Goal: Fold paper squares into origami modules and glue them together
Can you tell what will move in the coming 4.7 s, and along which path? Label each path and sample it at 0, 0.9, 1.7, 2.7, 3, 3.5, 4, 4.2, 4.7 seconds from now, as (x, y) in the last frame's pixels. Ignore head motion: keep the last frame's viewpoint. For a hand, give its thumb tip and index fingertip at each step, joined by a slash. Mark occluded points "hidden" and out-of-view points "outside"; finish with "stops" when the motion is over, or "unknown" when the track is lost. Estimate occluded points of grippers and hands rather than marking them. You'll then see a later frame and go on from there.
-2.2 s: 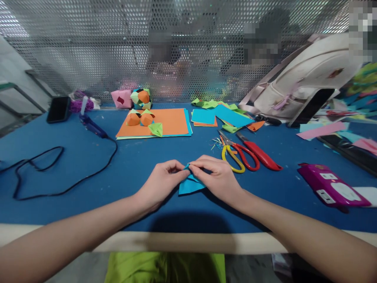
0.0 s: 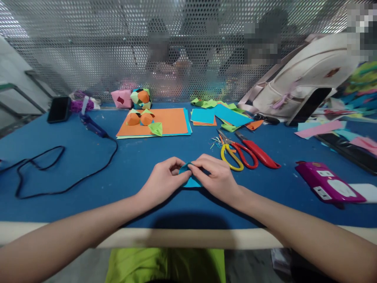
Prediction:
blue folded paper module: (190, 178) (188, 171) (185, 165) (188, 173) (187, 174) (187, 178) (187, 181) (188, 179) (186, 175)
left hand: (189, 171)/(186, 173) (185, 168)/(186, 164) (182, 161)/(187, 160) (184, 171)/(190, 165) (183, 173)/(191, 162) (179, 168)/(185, 170) (185, 168)/(189, 171) (184, 168)/(187, 172) (183, 167)/(183, 172)
right hand: (192, 166)/(188, 172) (192, 167)/(195, 175) (189, 169)/(193, 168) (191, 167)/(194, 172) (188, 169)/(187, 169) (188, 167)/(187, 169) (189, 166)/(187, 170) (190, 166)/(189, 170) (189, 167)/(192, 175)

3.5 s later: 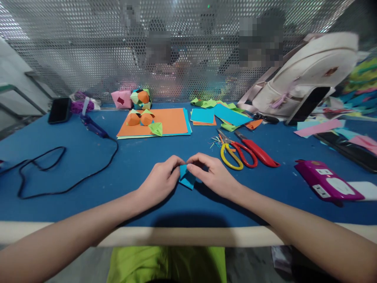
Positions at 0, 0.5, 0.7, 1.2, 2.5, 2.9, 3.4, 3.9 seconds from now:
blue folded paper module: (187, 177) (188, 180) (188, 179) (186, 174) (178, 174) (165, 167) (155, 159) (161, 162)
left hand: (179, 167)/(186, 169) (185, 167)/(189, 170) (184, 167)/(187, 171) (183, 167)/(183, 171) (178, 162)/(173, 173) (165, 156)/(159, 166) (150, 152)/(154, 153) (156, 156)/(154, 161)
right hand: (188, 166)/(187, 168) (189, 166)/(187, 169) (190, 165)/(189, 170) (189, 166)/(192, 174) (179, 164)/(182, 168) (161, 153)/(170, 159) (161, 155)/(169, 163) (167, 156)/(176, 165)

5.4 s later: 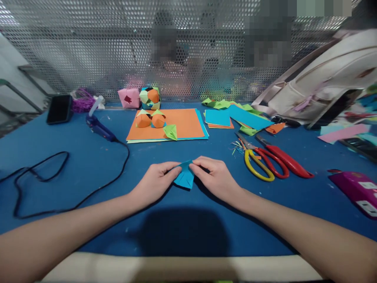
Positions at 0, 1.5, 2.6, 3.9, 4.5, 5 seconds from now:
blue folded paper module: (185, 175) (181, 173) (195, 149) (191, 139) (193, 151) (194, 151)
green folded paper module: (171, 132) (171, 132) (171, 133) (190, 150) (187, 148) (191, 153)
left hand: (183, 168)/(190, 169) (182, 174)/(181, 174) (169, 136)/(168, 132) (186, 146)/(183, 146) (188, 145)/(186, 144) (188, 149)/(189, 148)
right hand: (191, 166)/(190, 174) (184, 174)/(194, 184) (198, 147)/(200, 153) (195, 147)/(197, 145) (196, 147)/(194, 148) (197, 151)/(196, 150)

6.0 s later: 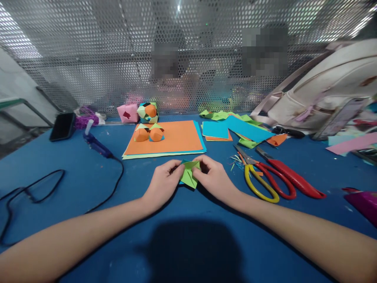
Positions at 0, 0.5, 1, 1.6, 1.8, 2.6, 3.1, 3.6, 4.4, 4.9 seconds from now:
blue folded paper module: (183, 173) (185, 168) (183, 177) (189, 163) (187, 167) (182, 183) (184, 181) (183, 177) (182, 182) (182, 182)
green folded paper module: (189, 174) (189, 173) (183, 168) (188, 175) (189, 174) (190, 176) (189, 172) (185, 167) (188, 174) (188, 175)
left hand: (185, 165)/(187, 172) (189, 171)/(190, 169) (187, 167)/(181, 163) (191, 167)/(190, 169) (191, 168)/(189, 169) (190, 166)/(189, 169) (190, 166)/(188, 168) (185, 162)/(182, 166) (189, 166)/(186, 170) (190, 167)/(186, 171)
right hand: (194, 168)/(193, 168) (194, 172)/(191, 166) (190, 170)/(190, 162) (192, 167)/(193, 159) (191, 165)/(193, 169) (190, 166)/(191, 169) (191, 167)/(194, 171) (192, 165)/(197, 172) (191, 166)/(191, 168) (191, 166)/(190, 169)

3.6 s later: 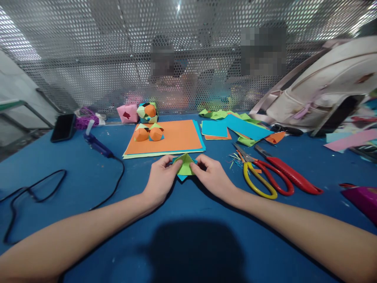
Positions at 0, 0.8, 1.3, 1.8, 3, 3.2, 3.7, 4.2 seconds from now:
blue folded paper module: (183, 175) (182, 180) (182, 180) hidden (58, 156) (60, 153) (87, 164) (87, 164)
green folded paper module: (185, 165) (187, 172) (187, 173) (186, 171) (63, 158) (61, 154) (86, 165) (87, 168)
blue hot glue gun: (98, 146) (98, 146) (98, 146) (98, 146) (96, 144) (97, 144) (95, 144) (98, 155)
left hand: (184, 161)/(181, 164) (189, 164)/(186, 168) (189, 165)/(186, 169) (190, 166)/(185, 166) (62, 154)/(63, 154) (60, 150)/(60, 151) (83, 161)/(86, 162) (84, 163)/(88, 165)
right hand: (191, 164)/(197, 170) (190, 165)/(190, 167) (190, 164)/(190, 167) (191, 165)/(192, 167) (95, 155)/(101, 149) (96, 152)/(100, 152) (100, 156)/(105, 160) (98, 163)/(105, 165)

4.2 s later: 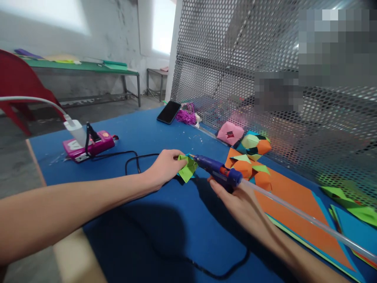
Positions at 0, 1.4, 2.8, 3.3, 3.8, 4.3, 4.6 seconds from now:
blue folded paper module: (190, 164) (192, 170) (192, 172) stops
green folded paper module: (187, 168) (188, 175) stops
blue hot glue gun: (219, 171) (219, 180) (221, 182) stops
left hand: (189, 162)/(189, 166) (192, 168)/(191, 171) stops
right hand: (211, 178)/(206, 180) (214, 187)/(211, 188) (215, 191)/(215, 194) unknown

